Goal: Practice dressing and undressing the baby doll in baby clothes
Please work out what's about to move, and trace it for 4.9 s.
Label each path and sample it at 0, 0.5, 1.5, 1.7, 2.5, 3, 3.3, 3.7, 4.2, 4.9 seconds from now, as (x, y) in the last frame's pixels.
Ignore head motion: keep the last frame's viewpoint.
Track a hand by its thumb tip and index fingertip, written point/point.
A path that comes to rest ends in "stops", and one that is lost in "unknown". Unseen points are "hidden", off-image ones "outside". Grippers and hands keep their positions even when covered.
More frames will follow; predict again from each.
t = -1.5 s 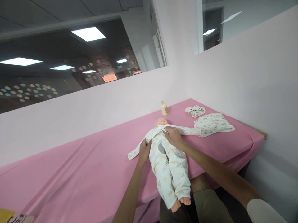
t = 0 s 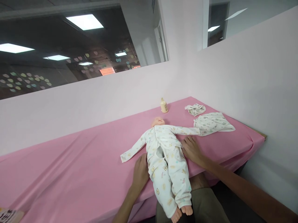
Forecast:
white printed baby jacket: (161, 136) (160, 137) (158, 141) (158, 141) (158, 140) (158, 140) (159, 140) (160, 139) stops
left hand: (150, 162)/(151, 161) (157, 153)/(159, 153) (149, 133)/(151, 134) (149, 134)/(150, 133) (154, 128)/(154, 131) (152, 132)/(153, 133) (157, 133)/(159, 132) (157, 133)/(159, 134) (157, 132)/(160, 133) (155, 134)/(155, 130)
right hand: (184, 146)/(183, 147) (166, 151)/(165, 154) unknown

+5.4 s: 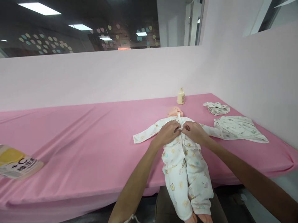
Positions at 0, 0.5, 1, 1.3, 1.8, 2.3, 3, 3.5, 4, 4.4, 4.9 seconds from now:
baby doll in printed pants: (182, 150) (182, 150) (182, 150) (182, 150) (180, 146) (181, 146) (181, 146) (184, 146) (183, 149) (180, 143) (177, 142)
white printed baby jacket: (180, 130) (181, 130) (192, 127) (193, 128) (188, 126) (157, 140) (153, 143) (155, 140) (180, 134) (198, 130) (201, 128)
left hand: (178, 130)/(180, 133) (180, 128)/(179, 133) (151, 123)/(153, 123) (139, 129)/(140, 131) (161, 124)/(162, 120) (148, 128)/(151, 129) (148, 130)/(151, 131) (151, 130)/(151, 130) unknown
right hand: (185, 129)/(186, 132) (183, 128)/(183, 133) (218, 124)/(220, 127) (217, 127)/(216, 129) (166, 126)/(165, 123) (164, 129)/(161, 121) (154, 130)/(154, 128) (156, 121)/(155, 117) (150, 130)/(149, 124) (201, 119)/(202, 122) (212, 118)/(209, 121)

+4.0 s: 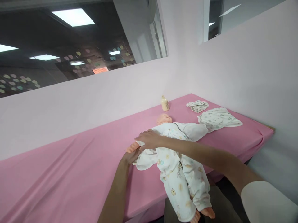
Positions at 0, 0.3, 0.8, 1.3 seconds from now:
baby doll in printed pants: (177, 154) (174, 149) (171, 149) (171, 148)
white printed baby jacket: (172, 140) (186, 131) (189, 128) (191, 128)
right hand: (140, 146)/(138, 140) (186, 121)/(188, 123) (195, 117)/(194, 120) (200, 119)/(202, 125)

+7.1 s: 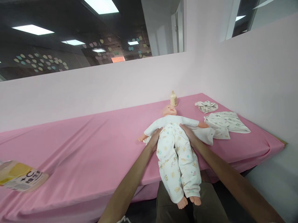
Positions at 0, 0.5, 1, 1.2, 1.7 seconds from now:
white printed baby jacket: (203, 134) (203, 134) (204, 135) (204, 135) (154, 140)

